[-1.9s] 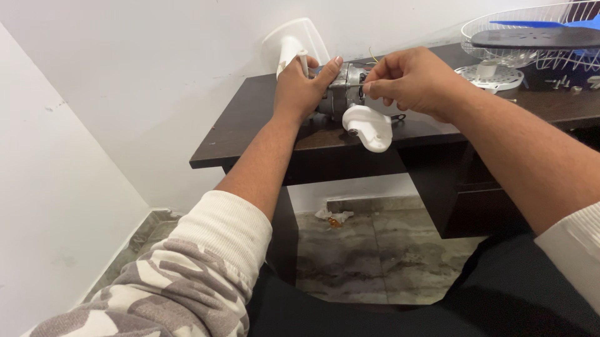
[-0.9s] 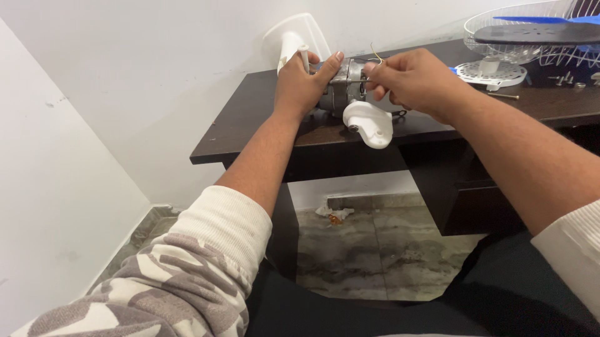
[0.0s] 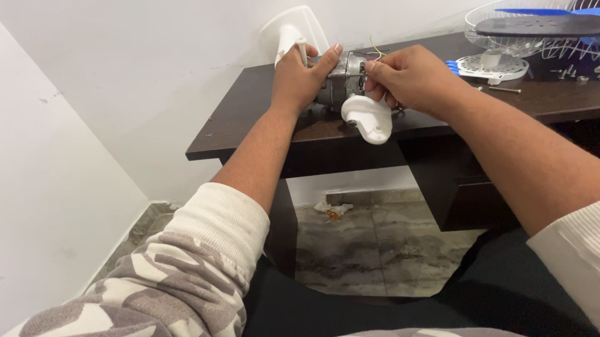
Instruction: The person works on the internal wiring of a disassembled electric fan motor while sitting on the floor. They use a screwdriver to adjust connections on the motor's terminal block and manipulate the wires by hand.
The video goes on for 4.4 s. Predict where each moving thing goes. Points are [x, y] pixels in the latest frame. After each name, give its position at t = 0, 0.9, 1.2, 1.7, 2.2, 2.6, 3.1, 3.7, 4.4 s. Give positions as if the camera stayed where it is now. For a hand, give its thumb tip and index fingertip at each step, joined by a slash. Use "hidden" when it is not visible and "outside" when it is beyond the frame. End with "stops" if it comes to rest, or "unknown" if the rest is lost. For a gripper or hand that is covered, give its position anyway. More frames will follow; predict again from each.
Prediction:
metal fan motor with white bracket: [341, 81] [341, 80] [341, 80] [342, 80] [340, 81] [340, 81] [342, 82] [343, 80] [415, 64]
long metal screw: [351, 76] [352, 74] [350, 73] [353, 74] [349, 75] [351, 75] [353, 74] [430, 72] [528, 68]
left hand: [339, 50]/[314, 58] [338, 49]/[314, 58] [339, 49]/[315, 56] [338, 50]/[315, 58] [337, 50]/[314, 59] [337, 50]/[313, 58] [339, 51]/[315, 58] [340, 50]/[316, 58] [319, 59]/[264, 33]
right hand: [364, 66]/[368, 91] [368, 72]/[374, 79] [367, 70]/[371, 81] [367, 79]/[372, 74] [363, 69]/[368, 81] [367, 79]/[370, 77] [369, 79]/[373, 78] [481, 53]/[488, 47] [541, 63]/[550, 57]

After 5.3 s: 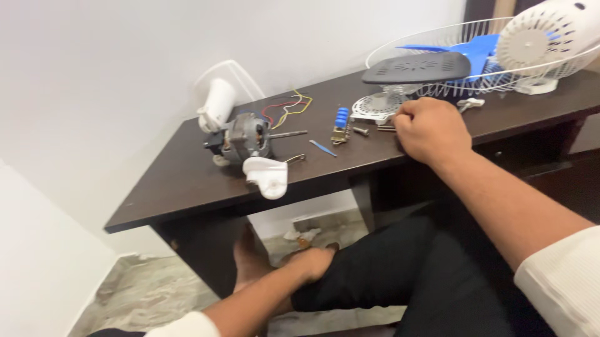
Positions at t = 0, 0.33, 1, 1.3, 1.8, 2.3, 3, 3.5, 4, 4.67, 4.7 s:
metal fan motor with white bracket: [246, 139] [246, 139] [246, 139] [246, 139] [273, 130] [247, 133] [236, 127] [224, 136] [218, 148] [231, 143] [230, 142]
left hand: [335, 252]/[331, 252] [326, 276]/[312, 304] [298, 160]/[286, 119] [287, 200]/[289, 133] [288, 183]/[275, 150] [232, 90]/[244, 99] [228, 52]/[247, 80] [219, 54]/[242, 89] [249, 65]/[261, 90] [284, 56]/[277, 91] [283, 52]/[276, 88]
right hand: [397, 116]/[398, 117] [421, 111]/[420, 110] [425, 115]/[426, 113] [423, 117]/[424, 115] [420, 108]/[423, 108] [418, 110]/[422, 109] [277, 123]/[281, 108] [275, 141]/[276, 126] [260, 143]/[264, 133] [271, 144]/[283, 136] [271, 144]/[284, 135]

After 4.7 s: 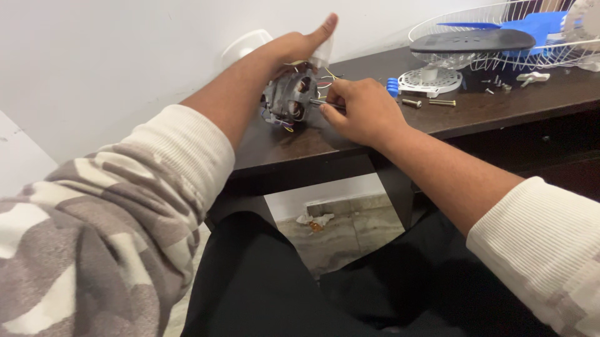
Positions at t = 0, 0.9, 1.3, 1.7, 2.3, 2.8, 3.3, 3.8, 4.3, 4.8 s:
metal fan motor with white bracket: [291, 98] [282, 106] [285, 103] [289, 100] [287, 99] [277, 102] [287, 108] stops
small blue screwdriver tool: [374, 120] [374, 120] [374, 120] [374, 120] [375, 127] [357, 125] [308, 108] [309, 114] stops
left hand: [337, 19]/[315, 62] [292, 104]/[281, 63] [321, 71]/[305, 82] [324, 83]/[309, 80] [322, 96]/[312, 86] [318, 99]/[304, 88] [320, 102]/[303, 88] [332, 97]/[307, 90] [335, 99]/[310, 92] [324, 76]/[294, 77]
right hand: [323, 108]/[335, 102] [318, 109]/[324, 105] [320, 105]/[320, 100] [384, 80]/[368, 79] [365, 147]/[376, 136] [367, 140]/[368, 138] [312, 110]/[310, 120] [314, 110]/[314, 121] [315, 106]/[313, 124] [319, 107]/[317, 121]

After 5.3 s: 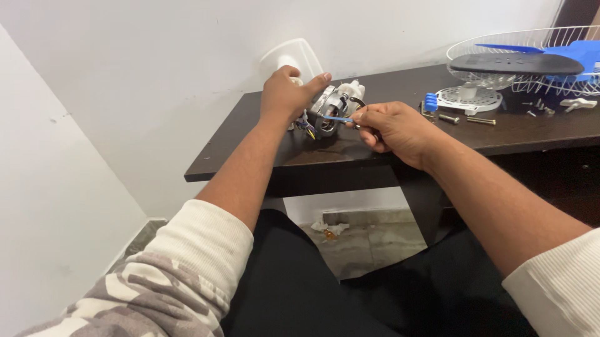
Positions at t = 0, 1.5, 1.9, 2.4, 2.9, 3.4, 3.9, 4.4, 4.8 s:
small blue screwdriver tool: [344, 120] [347, 115] [344, 112] [343, 113] [344, 110] [353, 111] [356, 107] [355, 104] [352, 102]
left hand: [326, 79]/[296, 78] [323, 80]/[306, 89] [323, 79]/[304, 88] [324, 80]/[304, 88] [323, 79]/[303, 87] [334, 92]/[285, 77] [336, 105]/[302, 84] stops
right hand: [355, 112]/[354, 127] [352, 114]/[358, 111] [355, 109]/[351, 125] [351, 111]/[349, 119] [347, 107]/[352, 104] [367, 106]/[360, 117] [365, 104]/[357, 115] [361, 112]/[356, 106] [363, 110]/[357, 100]

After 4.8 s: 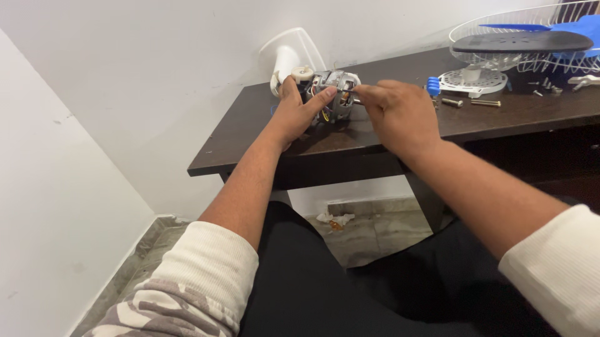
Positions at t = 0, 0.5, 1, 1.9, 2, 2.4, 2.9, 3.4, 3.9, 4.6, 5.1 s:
left hand: [333, 92]/[301, 79] [333, 94]/[303, 76] [329, 92]/[302, 75] [333, 93]/[296, 71] [333, 92]/[296, 72] [334, 94]/[305, 74] [333, 96]/[307, 76] [333, 94]/[304, 74] [331, 93]/[305, 80] [333, 94]/[291, 68] [333, 93]/[288, 66]
right hand: [363, 100]/[357, 90] [368, 95]/[365, 109] [360, 91]/[363, 93] [362, 99]/[357, 111] [368, 93]/[358, 111] [361, 94]/[358, 108] [359, 93]/[360, 92] [366, 94]/[362, 105] [360, 96]/[360, 96] [360, 94]/[356, 107] [358, 97]/[352, 107]

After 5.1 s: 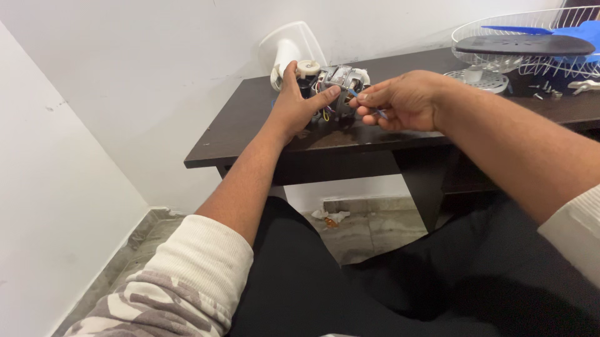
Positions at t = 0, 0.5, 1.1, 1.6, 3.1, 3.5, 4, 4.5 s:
small blue screwdriver tool: [361, 98] [355, 92] [356, 88] [364, 104] [353, 92] [357, 92] [352, 86] [357, 85]
left hand: [337, 91]/[292, 62] [336, 93]/[290, 60] [335, 90]/[292, 61] [336, 91]/[303, 60] [335, 92]/[304, 60] [333, 90]/[304, 63] stops
right hand: [361, 95]/[355, 105] [358, 98]/[361, 95] [362, 90]/[356, 99] [356, 100]/[358, 104] [362, 88]/[358, 93] [357, 94]/[354, 99] [361, 90]/[359, 86] [350, 88]/[355, 98]

